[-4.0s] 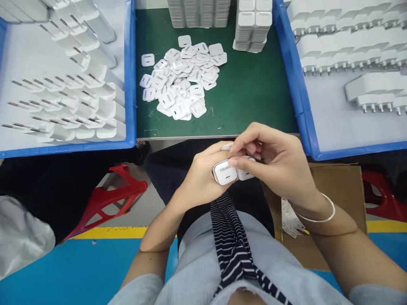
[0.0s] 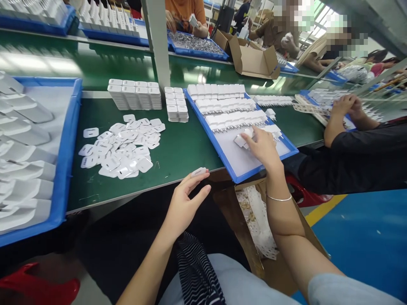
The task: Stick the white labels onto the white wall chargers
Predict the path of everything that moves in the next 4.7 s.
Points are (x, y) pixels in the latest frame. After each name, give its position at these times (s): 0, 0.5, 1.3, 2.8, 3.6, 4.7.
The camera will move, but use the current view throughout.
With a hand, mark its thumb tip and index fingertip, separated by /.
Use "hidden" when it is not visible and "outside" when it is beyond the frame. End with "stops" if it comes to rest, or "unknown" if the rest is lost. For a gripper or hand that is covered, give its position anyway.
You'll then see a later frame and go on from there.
pair of white wall chargers: (245, 138) (245, 137) (237, 152) (192, 206) (189, 205) (190, 209)
white label: hidden hidden hidden (204, 180) (197, 198) (197, 201)
small bunch of white labels: (198, 172) (190, 169) (201, 163) (192, 187) (184, 185) (188, 188)
left hand: (212, 186)/(212, 175) (204, 182)/(202, 172) (228, 188)/(215, 162) (207, 220)/(205, 193) (200, 208)/(201, 186) (198, 209)/(203, 189)
right hand: (241, 135)/(247, 129) (248, 134)/(248, 125) (225, 164)/(248, 134) (206, 179)/(206, 182) (202, 199)/(191, 185) (198, 205)/(200, 187)

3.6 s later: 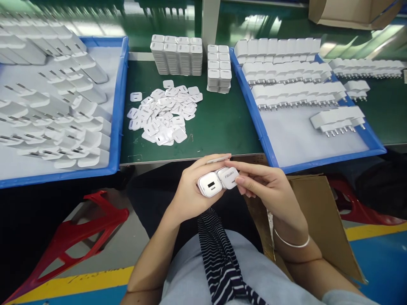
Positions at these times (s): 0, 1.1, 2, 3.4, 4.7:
white label: (229, 177) (228, 180) (222, 176) (221, 166) (223, 174)
white label: hidden hidden (220, 159) (213, 182) (207, 182)
left hand: (229, 187)/(235, 165) (227, 188)/(237, 169) (230, 191)/(229, 166) (222, 178)/(225, 158) (232, 183)/(233, 162)
right hand: (233, 178)/(225, 162) (228, 184)/(232, 165) (226, 175)/(230, 159) (217, 184)/(221, 180) (226, 178)/(232, 179)

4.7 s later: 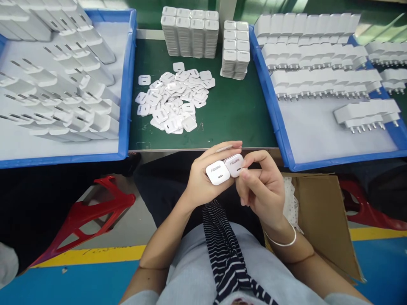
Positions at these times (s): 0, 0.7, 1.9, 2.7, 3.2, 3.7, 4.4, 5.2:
pair of white wall chargers: (349, 115) (349, 115) (349, 115) (344, 105) (348, 105) (239, 147) (162, 169) (161, 171)
small bunch of white labels: (223, 149) (220, 152) hidden hidden (225, 164) (228, 133) (149, 154) (147, 156)
left hand: (244, 176)/(248, 153) (236, 173)/(242, 153) outside unknown
right hand: (239, 170)/(245, 171) (215, 186)/(232, 169) (214, 163)/(210, 160) (328, 111)/(361, 105) (329, 113)/(361, 101) (225, 167)/(260, 139) (182, 129)/(184, 113) (175, 128)/(173, 121)

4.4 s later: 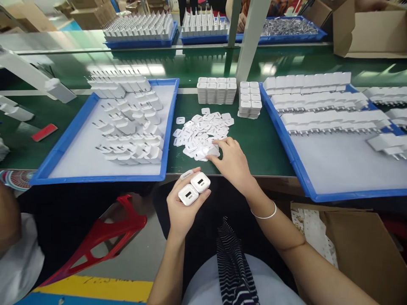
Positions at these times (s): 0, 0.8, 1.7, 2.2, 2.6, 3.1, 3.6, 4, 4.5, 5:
pair of white wall chargers: (194, 188) (192, 190) (194, 187) (205, 185) (215, 188) (219, 186) (218, 185) (222, 187) (225, 188) (225, 189)
white label: hidden hidden hidden (215, 161) (225, 165) (242, 162) (244, 169) (241, 180) (237, 184) (236, 184)
small bunch of white labels: (186, 175) (183, 176) (185, 174) (200, 168) (211, 169) (218, 167) (215, 167) (219, 169) stops
left hand: (209, 189)/(200, 173) (206, 191)/(197, 176) (208, 189)/(199, 174) (222, 189)/(211, 170) (234, 193)/(225, 173) (236, 191)/(228, 171) (234, 189)/(226, 170) (236, 191)/(231, 172) (239, 193)/(236, 174) (238, 194)/(235, 175)
right hand: (209, 155)/(212, 142) (204, 154)/(204, 149) (202, 151)/(193, 153) (213, 166)/(218, 160) (233, 165)/(225, 160) (244, 163)/(238, 157) (246, 166)/(243, 161) (241, 178)/(241, 173) (237, 181)/(237, 179) (235, 181)/(235, 180)

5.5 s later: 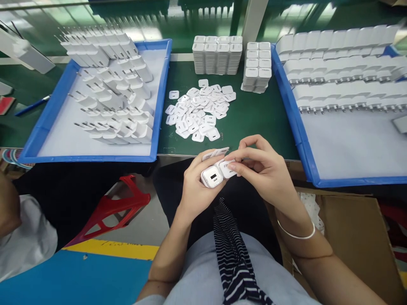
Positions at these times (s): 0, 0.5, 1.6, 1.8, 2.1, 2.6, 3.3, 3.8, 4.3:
pair of white wall chargers: (219, 173) (219, 176) (223, 179) (220, 173) (221, 173) (223, 175) (226, 177) stops
white label: (228, 169) (229, 171) (233, 177) (229, 169) (228, 162) (231, 165) (235, 170) stops
white label: hidden hidden (233, 157) (251, 145) (232, 173) (226, 179) (225, 180) (225, 182) (224, 183)
small bunch of white labels: (215, 153) (216, 156) (219, 160) (217, 154) (220, 153) (224, 156) (224, 157) (226, 160) (226, 162)
left hand: (232, 177)/(229, 157) (230, 178)/(231, 159) (240, 190)/(237, 167) (237, 180)/(233, 160) (236, 176)/(235, 157) (237, 178)/(237, 159) (234, 176)/(237, 161) (232, 177)/(238, 163) (233, 178)/(239, 164)
right hand: (231, 164)/(225, 162) (229, 167)/(225, 165) (233, 158)/(235, 158) (250, 148)/(249, 150) (232, 174)/(232, 166) (226, 178)/(225, 174) (225, 180)/(226, 173) (223, 183)/(234, 173) (221, 183)/(234, 173)

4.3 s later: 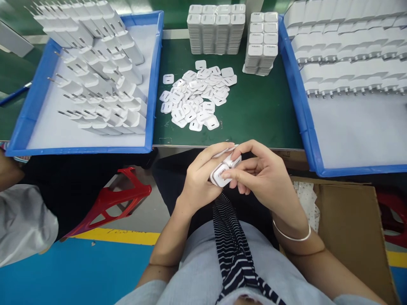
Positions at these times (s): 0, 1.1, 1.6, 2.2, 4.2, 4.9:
white label: (222, 175) (214, 175) (214, 174) (211, 171) hidden hidden
small bunch of white labels: (225, 152) (222, 149) (223, 148) (216, 148) hidden (227, 139)
left hand: (232, 169)/(239, 154) (239, 174)/(241, 153) (245, 177)/(242, 155) (238, 174)/(235, 154) outside (212, 136)/(227, 148)
right hand: (219, 175)/(233, 164) (251, 161)/(255, 161) (234, 161)/(241, 158) (217, 178)/(234, 157) (246, 107)/(241, 119) outside

